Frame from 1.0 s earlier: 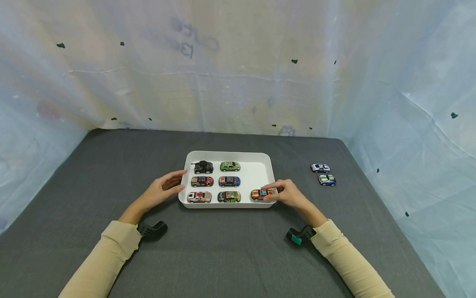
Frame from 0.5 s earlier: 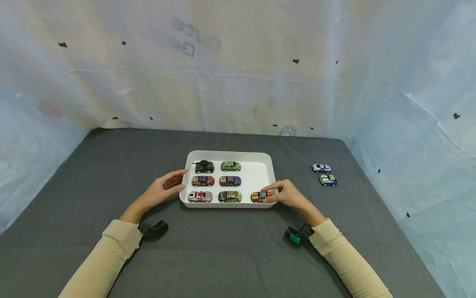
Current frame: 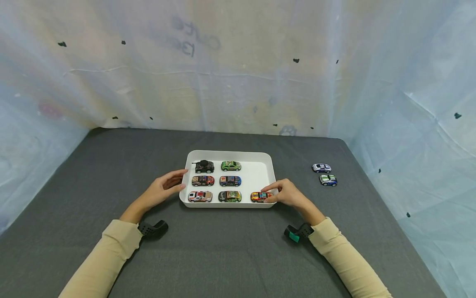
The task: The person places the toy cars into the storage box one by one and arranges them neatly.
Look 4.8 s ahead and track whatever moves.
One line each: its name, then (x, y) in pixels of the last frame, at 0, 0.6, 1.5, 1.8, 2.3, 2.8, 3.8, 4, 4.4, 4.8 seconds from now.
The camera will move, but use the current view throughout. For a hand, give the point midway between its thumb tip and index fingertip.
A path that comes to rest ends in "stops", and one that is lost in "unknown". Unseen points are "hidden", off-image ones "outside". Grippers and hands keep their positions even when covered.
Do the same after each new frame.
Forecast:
right hand: (261, 197) (268, 191) (303, 170) (312, 168) (324, 166) (327, 168) (327, 178) stops

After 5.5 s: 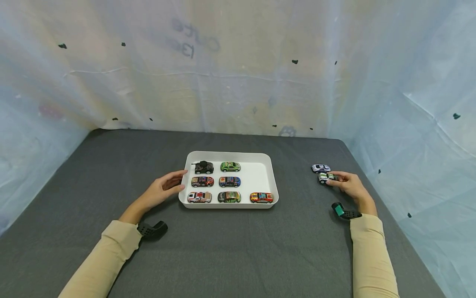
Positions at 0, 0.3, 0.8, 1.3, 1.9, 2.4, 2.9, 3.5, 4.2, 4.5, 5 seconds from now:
white, green and blue toy car: (327, 178) (326, 176) (321, 173) (318, 171) (313, 169) (308, 168) (295, 170) (285, 174) (273, 175) (268, 176) (265, 178)
right hand: (326, 178) (324, 176) (319, 174) (315, 171) (310, 169) (304, 168) (291, 171) (281, 175) (271, 176) (266, 177) (262, 179)

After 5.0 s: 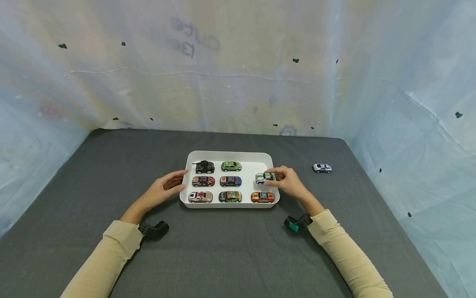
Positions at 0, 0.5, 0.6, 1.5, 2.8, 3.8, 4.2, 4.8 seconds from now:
right hand: (263, 179) (260, 180) (260, 181) (259, 182) (278, 168) (304, 162) (311, 160) (320, 162)

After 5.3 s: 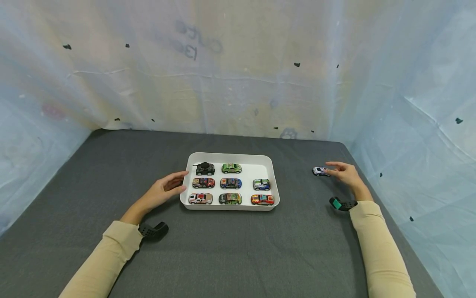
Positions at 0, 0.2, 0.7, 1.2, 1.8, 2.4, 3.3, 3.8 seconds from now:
white and purple toy car: (322, 171) (322, 171) (322, 171) (322, 171) (322, 171) (321, 169) (314, 164) (309, 163)
right hand: (324, 168) (323, 169) (321, 170) (320, 170) (321, 172) (320, 170) (311, 166) (308, 164)

